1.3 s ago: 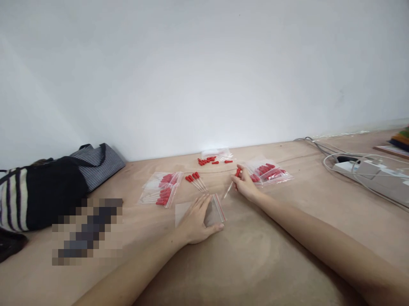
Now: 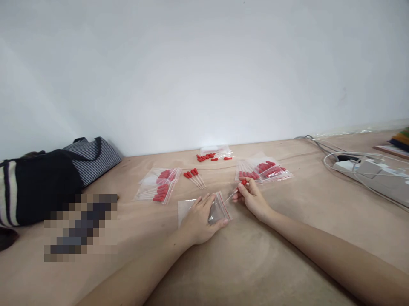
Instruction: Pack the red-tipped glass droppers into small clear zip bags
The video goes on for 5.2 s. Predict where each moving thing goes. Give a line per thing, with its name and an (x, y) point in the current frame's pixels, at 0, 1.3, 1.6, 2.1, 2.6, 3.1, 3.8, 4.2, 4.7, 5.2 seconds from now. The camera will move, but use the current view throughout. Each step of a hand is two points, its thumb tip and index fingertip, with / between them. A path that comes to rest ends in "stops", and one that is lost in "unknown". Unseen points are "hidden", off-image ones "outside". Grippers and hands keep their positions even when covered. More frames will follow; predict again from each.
clear zip bag: (204, 212) (205, 203) (205, 203) (205, 203) (205, 203) (205, 203) (213, 209) stops
red-tipped glass dropper: (235, 191) (216, 214) stops
red-tipped glass dropper: (199, 178) (199, 178) (198, 175) (210, 174) (221, 174) (232, 174) (249, 192) (244, 194) (243, 193) (222, 203)
red-tipped glass dropper: (196, 178) (196, 178) (196, 178) (207, 178) (218, 177) (228, 176) (230, 180) stops
red-tipped glass dropper: (194, 179) (194, 179) (194, 179) (201, 172) (210, 175) (221, 179) stops
red-tipped glass dropper: (190, 180) (190, 180) (190, 180) (198, 176) (207, 179) (218, 182) stops
left hand: (226, 221)/(217, 195) (207, 222)/(211, 205) (204, 225)/(207, 206) (203, 226)/(207, 207) (206, 221)/(209, 205) (208, 216)/(209, 205) (215, 218)/(219, 209) (207, 220)/(212, 206) (207, 220)/(211, 204) (207, 219)/(211, 201)
right hand: (238, 183)/(239, 180) (225, 186)/(223, 186) (194, 181)/(198, 169) (197, 177)/(195, 171) (227, 178)/(225, 171) (229, 175)/(230, 169) (258, 179)/(258, 177) (252, 183)/(252, 181) (251, 184)/(254, 183) (228, 203)/(225, 202)

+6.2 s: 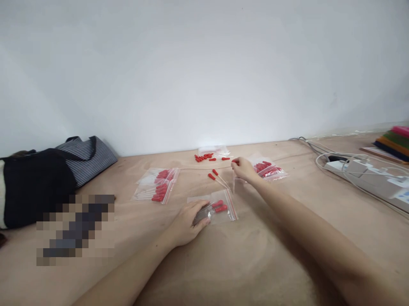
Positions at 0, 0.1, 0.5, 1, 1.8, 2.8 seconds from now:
red-tipped glass dropper: (234, 176) (244, 184) (244, 195) (228, 208) (216, 210) (216, 210)
red-tipped glass dropper: (220, 178) (220, 178) (220, 178) (220, 178) (219, 177) (246, 187)
right hand: (233, 166)/(231, 168) (246, 169)/(245, 169) (249, 180)/(252, 181) (234, 210)/(233, 209) (217, 175)/(219, 171) (248, 181)/(255, 177)

